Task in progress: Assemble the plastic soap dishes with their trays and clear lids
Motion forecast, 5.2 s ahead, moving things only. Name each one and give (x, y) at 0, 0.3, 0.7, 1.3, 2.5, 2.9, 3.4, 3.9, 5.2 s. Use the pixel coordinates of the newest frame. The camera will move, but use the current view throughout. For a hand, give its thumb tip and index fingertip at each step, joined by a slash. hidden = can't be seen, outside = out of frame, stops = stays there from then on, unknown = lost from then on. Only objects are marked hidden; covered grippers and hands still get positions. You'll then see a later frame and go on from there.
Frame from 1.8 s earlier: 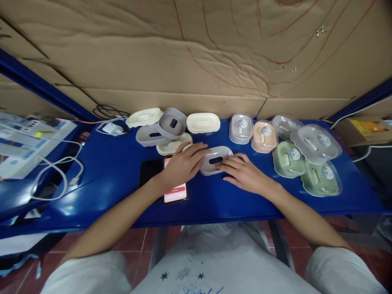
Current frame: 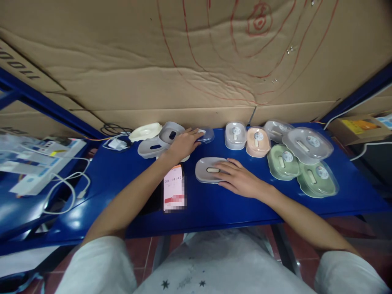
grey slotted soap dish: (212, 170) (212, 169) (213, 169) (213, 169) (213, 169) (213, 169) (212, 170) (211, 169) (253, 129)
cream soap dish tray: (213, 170) (213, 170) (213, 170) (213, 170) (213, 170) (213, 170) (212, 170) hidden (252, 129)
clear lid with sticker: (203, 134) (205, 135) (213, 142) (215, 144) (206, 146) (212, 163) (211, 166) (210, 165) (253, 124)
clear lid with sticker: hidden hidden hidden hidden (201, 137) (201, 137) (201, 137) (201, 137) (208, 142)
left hand: (199, 142)/(204, 134) (198, 140)/(203, 134) (207, 147)/(210, 139) (211, 148)/(214, 140) (192, 156)/(197, 144) (204, 175)/(214, 169) (206, 179)/(210, 172) (207, 179)/(210, 173) (208, 160)/(212, 150)
right hand: (219, 184)/(210, 175) (220, 181)/(212, 168) (221, 173)/(214, 158) (219, 172)/(213, 156) (216, 154)/(209, 145) (226, 182)/(224, 152) (223, 181)/(215, 163) (222, 182)/(214, 163) (250, 149)/(249, 138)

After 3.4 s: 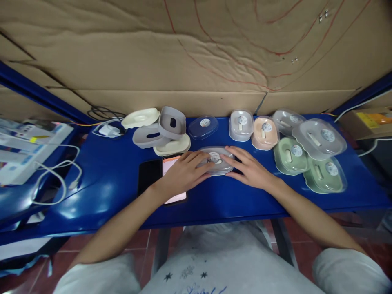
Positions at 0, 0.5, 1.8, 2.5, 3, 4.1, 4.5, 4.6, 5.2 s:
grey slotted soap dish: (216, 163) (215, 162) (263, 118) stops
grey slotted soap dish: (173, 122) (173, 122) (173, 122) (181, 122) (192, 125) (192, 125) (193, 138) (196, 141) (222, 151)
cream soap dish tray: (216, 163) hidden (263, 119) stops
cream soap dish tray: (173, 146) (173, 146) (173, 146) (173, 146) (180, 145) (207, 168) (205, 168) stops
clear lid with sticker: (216, 158) (215, 158) (264, 113) stops
clear lid with sticker: (203, 127) (203, 127) (212, 132) (214, 141) (214, 141) (230, 151) (221, 147) (205, 136) (205, 136)
left hand: (210, 173)/(213, 165) (210, 172)/(213, 166) (210, 152)/(215, 141) (176, 138)/(181, 137) (194, 156)/(194, 147) (205, 158)/(209, 151) (198, 153)/(207, 147) (197, 151)/(206, 145) (205, 170)/(200, 142)
right hand: (228, 175)/(219, 156) (226, 176)/(218, 156) (259, 142)/(258, 129) (230, 166)/(221, 154) (229, 167)/(221, 152) (233, 165)/(231, 157) (232, 165)/(229, 160) (231, 166)/(226, 158) (230, 170)/(226, 154)

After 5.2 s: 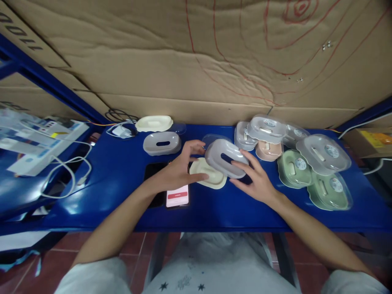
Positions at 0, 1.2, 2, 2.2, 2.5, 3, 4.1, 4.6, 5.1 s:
grey slotted soap dish: (227, 158) (222, 170) (219, 169) (217, 167) (217, 167) (218, 168) (221, 136) stops
grey slotted soap dish: (162, 144) (162, 144) (162, 144) (162, 144) (162, 144) (162, 144) (189, 145) (219, 163) (221, 160)
cream soap dish tray: (208, 173) hidden (218, 168) (215, 166) (216, 167) (216, 168) (221, 137) stops
cream soap dish tray: (154, 123) (154, 123) (154, 123) (154, 123) (154, 123) (154, 123) (154, 123) (160, 151) (164, 147)
clear lid with sticker: (211, 142) (211, 142) (220, 165) (217, 164) (217, 163) (218, 164) (222, 133) stops
left hand: (209, 176)/(207, 149) (212, 177)/(218, 164) (206, 175)/(213, 159) (209, 176)/(216, 161) (207, 175)/(214, 160) (206, 177)/(212, 165) (204, 162)/(208, 153) (160, 146)/(173, 139) (160, 151)/(155, 145)
right hand: (233, 178)/(230, 162) (229, 187)/(221, 170) (231, 177)/(235, 155) (229, 180)/(226, 158) (230, 179)/(225, 159) (228, 179)/(222, 161) (229, 180)/(223, 162) (228, 181)/(228, 168) (235, 172)/(230, 165)

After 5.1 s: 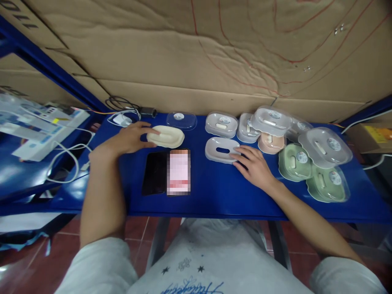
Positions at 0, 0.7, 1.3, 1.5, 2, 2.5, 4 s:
grey slotted soap dish: (222, 150) (223, 153) (220, 160) (219, 159) (218, 155) (218, 155) (183, 128)
cream soap dish tray: (165, 136) (222, 170) (219, 161) (219, 159) (218, 155) (218, 155) (181, 129)
clear lid with sticker: (181, 120) (181, 120) (181, 120) (181, 120) (195, 126) (219, 151) (185, 126)
left hand: (161, 140)/(157, 135) (210, 171)/(214, 165) (211, 170)/(215, 169) (209, 165)/(214, 162) (190, 134)/(193, 125) (204, 156)/(210, 149) (181, 135)/(180, 127)
right hand: (235, 163)/(230, 156) (232, 169)/(229, 161) (228, 178)/(220, 170) (228, 178)/(218, 168) (230, 170)/(227, 150) (229, 170)/(233, 144) (232, 167)/(225, 157)

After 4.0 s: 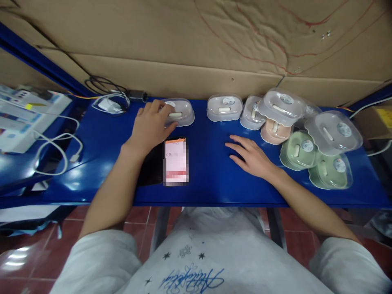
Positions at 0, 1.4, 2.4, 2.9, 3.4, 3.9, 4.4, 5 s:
grey slotted soap dish: (281, 108) (281, 108) (281, 108) (281, 108) (281, 108) (281, 108) (256, 109) (223, 112)
grey slotted soap dish: (224, 109) (216, 120) (216, 97) (217, 106) stops
grey slotted soap dish: (178, 114) (178, 117) (169, 105) (165, 112) stops
cream soap dish tray: (225, 109) (225, 109) (225, 109) (218, 138) (211, 134) (216, 105) (223, 101) (223, 101)
cream soap dish tray: (176, 115) hidden (184, 124) (187, 124) (188, 120) (179, 103) (171, 98) (168, 97)
clear lid with sticker: (282, 104) (282, 104) (282, 104) (282, 104) (282, 104) (282, 104) (259, 105) (223, 107)
clear lid with sticker: (178, 109) (165, 95) (165, 95) hidden hidden hidden hidden hidden
left hand: (176, 122)/(174, 112) (180, 127)/(184, 121) (170, 116)/(170, 110) (186, 132)/(184, 129) (184, 125)/(186, 125) (179, 116)/(182, 114) (170, 111)/(170, 101) (211, 155)/(197, 104)
right hand: (232, 156)/(225, 145) (220, 131)/(212, 123) (220, 108)/(212, 99) (213, 132)/(213, 130) (217, 145)/(213, 144) (223, 117)/(216, 115) (251, 114)/(249, 83) (226, 136)/(215, 90)

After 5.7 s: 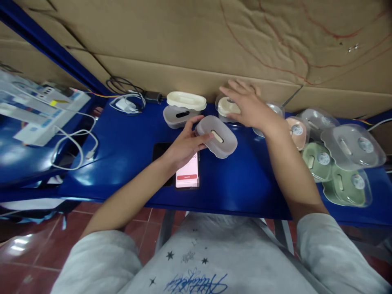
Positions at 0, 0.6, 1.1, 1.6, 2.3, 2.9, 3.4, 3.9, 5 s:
grey slotted soap dish: (272, 114) (272, 114) (272, 114) (272, 114) (265, 123) (248, 162) (229, 150) (219, 133) (209, 131)
grey slotted soap dish: (217, 136) (197, 116) (195, 95) (214, 98) (217, 98) stops
cream soap dish tray: hidden (269, 121) (269, 121) (269, 121) (258, 142) (248, 161) (229, 151) (225, 143) (225, 143)
cream soap dish tray: (217, 136) (206, 129) (194, 115) (163, 94) (172, 97) stops
clear lid with sticker: (273, 112) (273, 112) (273, 112) (273, 112) (265, 119) (251, 146) (251, 135) (252, 138) (247, 145)
left hand: (214, 134)/(203, 117) (202, 121)/(187, 101) (200, 113)/(178, 80) (168, 95)/(150, 82) (161, 93)/(145, 81) (231, 181)/(244, 169) (225, 168)/(223, 153) (209, 138)/(214, 135) (216, 147)/(212, 147)
right hand: (226, 115)/(217, 90) (205, 129)/(199, 125) (212, 102)/(204, 103) (224, 104)/(211, 103) (254, 114)/(258, 101) (250, 160)/(246, 142) (247, 153)/(244, 140) (244, 154)/(242, 142) (239, 158)/(241, 140)

